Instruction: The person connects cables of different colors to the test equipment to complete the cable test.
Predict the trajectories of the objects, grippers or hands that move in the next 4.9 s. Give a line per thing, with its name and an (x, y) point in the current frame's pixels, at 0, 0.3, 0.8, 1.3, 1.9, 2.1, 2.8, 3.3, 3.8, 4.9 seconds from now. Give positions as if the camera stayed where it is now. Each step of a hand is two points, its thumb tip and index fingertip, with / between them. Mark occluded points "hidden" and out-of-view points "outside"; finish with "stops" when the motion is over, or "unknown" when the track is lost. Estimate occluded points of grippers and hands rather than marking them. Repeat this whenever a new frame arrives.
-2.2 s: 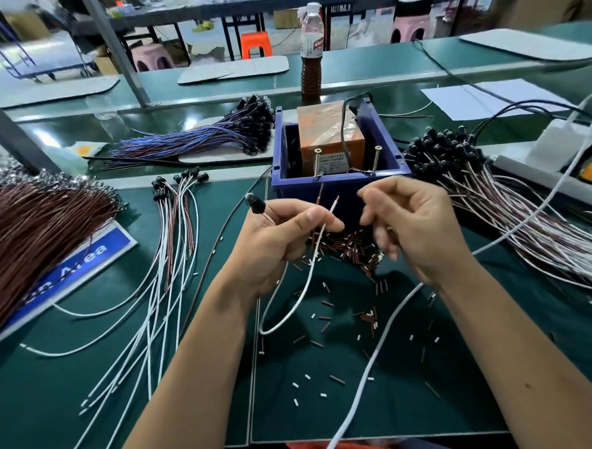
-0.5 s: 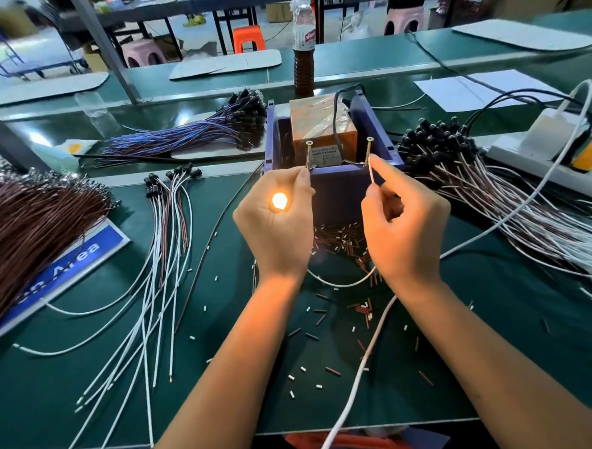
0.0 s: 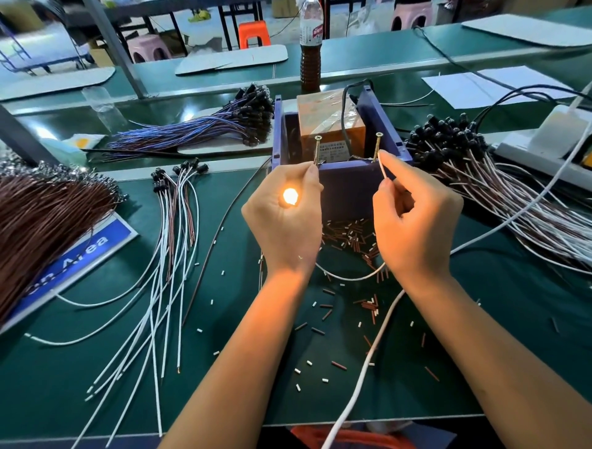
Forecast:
white and brown cable with black bulb socket: (326, 272) (327, 269) (552, 186) outside outside (590, 173) (524, 181) hidden hidden hidden
white and brown cable with black bulb socket: hidden hidden hidden hidden hidden hidden hidden hidden (181, 202) (207, 192)
left hand: (308, 165)/(318, 172) (307, 165)/(313, 170) (567, 135)/(583, 149) (591, 115)/outside outside outside/(581, 129) (535, 172)/(520, 177) (281, 122)/(315, 169) (182, 214)/(168, 216) (114, 179)/(103, 198)
right hand: (393, 178)/(389, 152) (395, 177)/(394, 148) outside outside outside (580, 178)/(581, 192) (542, 180)/(530, 175) (361, 149)/(339, 149) (209, 241)/(206, 243) (213, 123)/(186, 140)

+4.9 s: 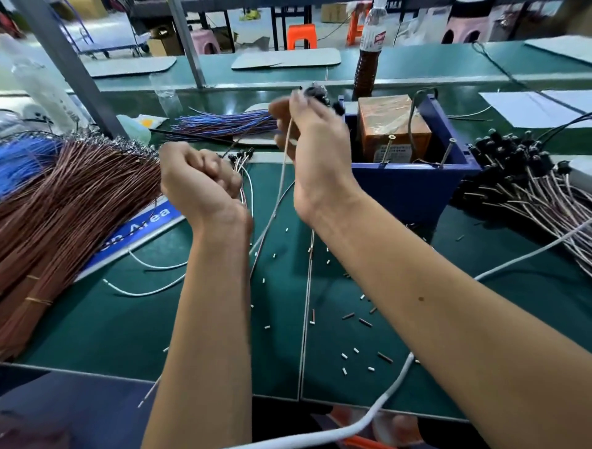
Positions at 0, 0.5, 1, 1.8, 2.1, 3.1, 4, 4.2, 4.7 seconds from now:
white and brown cable with black bulb socket: (282, 176) (314, 156) (350, 132) (392, 212) (418, 199) (412, 210) (416, 195) (434, 179) (415, 233)

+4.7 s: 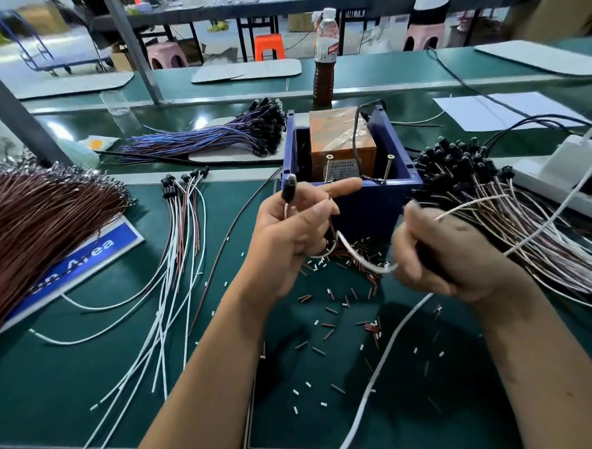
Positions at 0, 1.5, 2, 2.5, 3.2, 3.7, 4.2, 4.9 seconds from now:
white and brown cable with black bulb socket: (356, 256) (352, 295) (354, 294) (348, 257) (352, 260) (380, 261) outside outside
left hand: (329, 208)/(329, 215) (355, 235)/(362, 247) (352, 231)/(353, 239) (314, 191)/(313, 188) (316, 186)/(324, 189) (327, 186)/(334, 184) (585, 151)/outside outside/(545, 144)
right hand: (404, 201)/(404, 269) (388, 195)/(383, 207) (366, 214)/(355, 216) (412, 183)/(406, 183) (408, 181)/(398, 173) (440, 180)/(437, 160) outside outside/(591, 232)

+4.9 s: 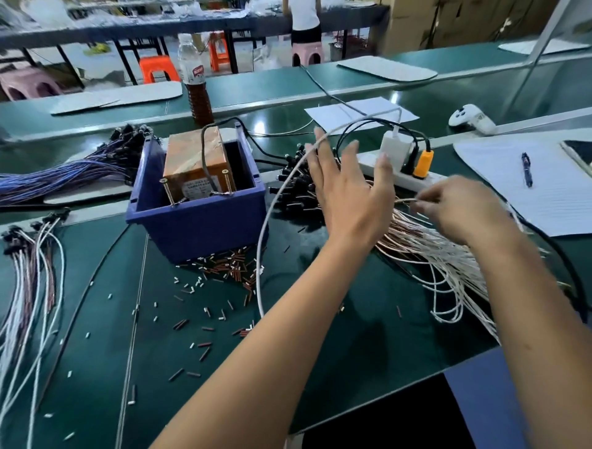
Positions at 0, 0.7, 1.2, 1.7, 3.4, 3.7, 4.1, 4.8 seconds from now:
white and brown cable with black bulb socket: (405, 200) (367, 186) hidden hidden hidden hidden hidden hidden
white and brown cable with black bulb socket: hidden hidden hidden (22, 262) (113, 211) (211, 240) (223, 248) (219, 237)
left hand: (380, 154)/(357, 142) (360, 184)/(357, 193) (162, 202)/(156, 240) (23, 282)/(11, 282) outside/(42, 174) (188, 239)/(201, 229) (208, 251)/(208, 250) (185, 245)/(186, 251)
right hand: (410, 204)/(409, 204) (371, 193)/(365, 190) (200, 215)/(189, 216) (67, 312)/(63, 313) (155, 205)/(160, 204) (221, 242)/(217, 236) (228, 237)/(224, 233) (244, 233)/(250, 228)

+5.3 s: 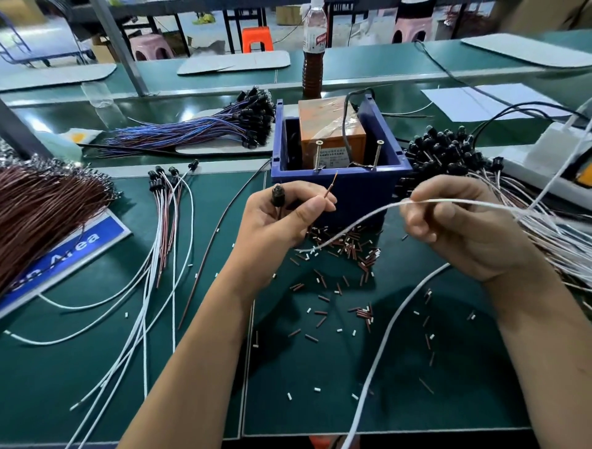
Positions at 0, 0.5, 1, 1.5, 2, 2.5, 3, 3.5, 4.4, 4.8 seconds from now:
white and brown cable with black bulb socket: (352, 227) (308, 301) (303, 306) (313, 308) (334, 322) (340, 283) (343, 230) (364, 235) (350, 227) (353, 211)
left hand: (319, 200)/(327, 209) (334, 206)/(348, 220) (347, 238)/(344, 255) (348, 224)/(347, 242) (341, 217)/(347, 231) (332, 185)/(344, 197) (296, 175)/(309, 185) (298, 178)/(308, 188) (300, 185)/(306, 197) (304, 189)/(308, 202)
right hand: (432, 206)/(406, 195) (330, 257)/(334, 276) (374, 193)/(354, 212) (354, 207)/(347, 225) (366, 196)/(351, 211) (341, 229)/(342, 232) (363, 229)/(344, 229) (423, 175)/(405, 203) (339, 242)/(323, 222) (388, 184)/(350, 204)

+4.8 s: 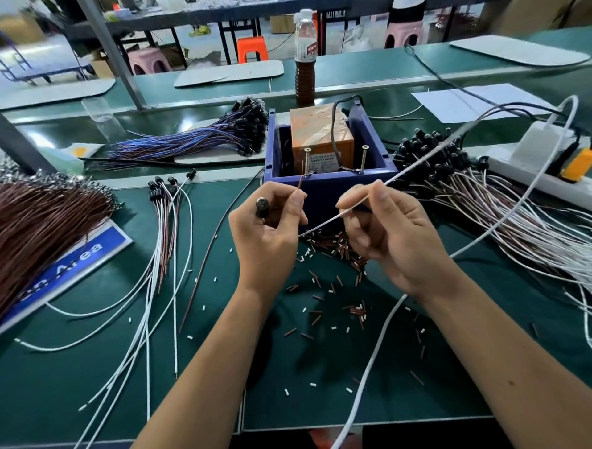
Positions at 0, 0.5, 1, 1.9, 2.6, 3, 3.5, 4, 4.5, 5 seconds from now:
white and brown cable with black bulb socket: (342, 213) (361, 210) (338, 267) (334, 275) (382, 270) (552, 212) (583, 196) (499, 180) hidden hidden
left hand: (295, 193)/(300, 206) (286, 190)/(292, 202) (288, 189)/(293, 191) (296, 189)/(304, 182) (374, 175)/(386, 170) (538, 159)/(575, 191) outside/(580, 159) (480, 200)/(482, 158) (473, 218)/(502, 220) (220, 229)/(234, 228)
right hand: (373, 186)/(339, 206) (448, 161)/(425, 150) (419, 173)/(406, 161) (393, 186)/(382, 170) (461, 169)/(445, 152) outside (586, 205)/(574, 210) (488, 190)/(485, 182) (547, 177)/(521, 157) (260, 224)/(251, 228)

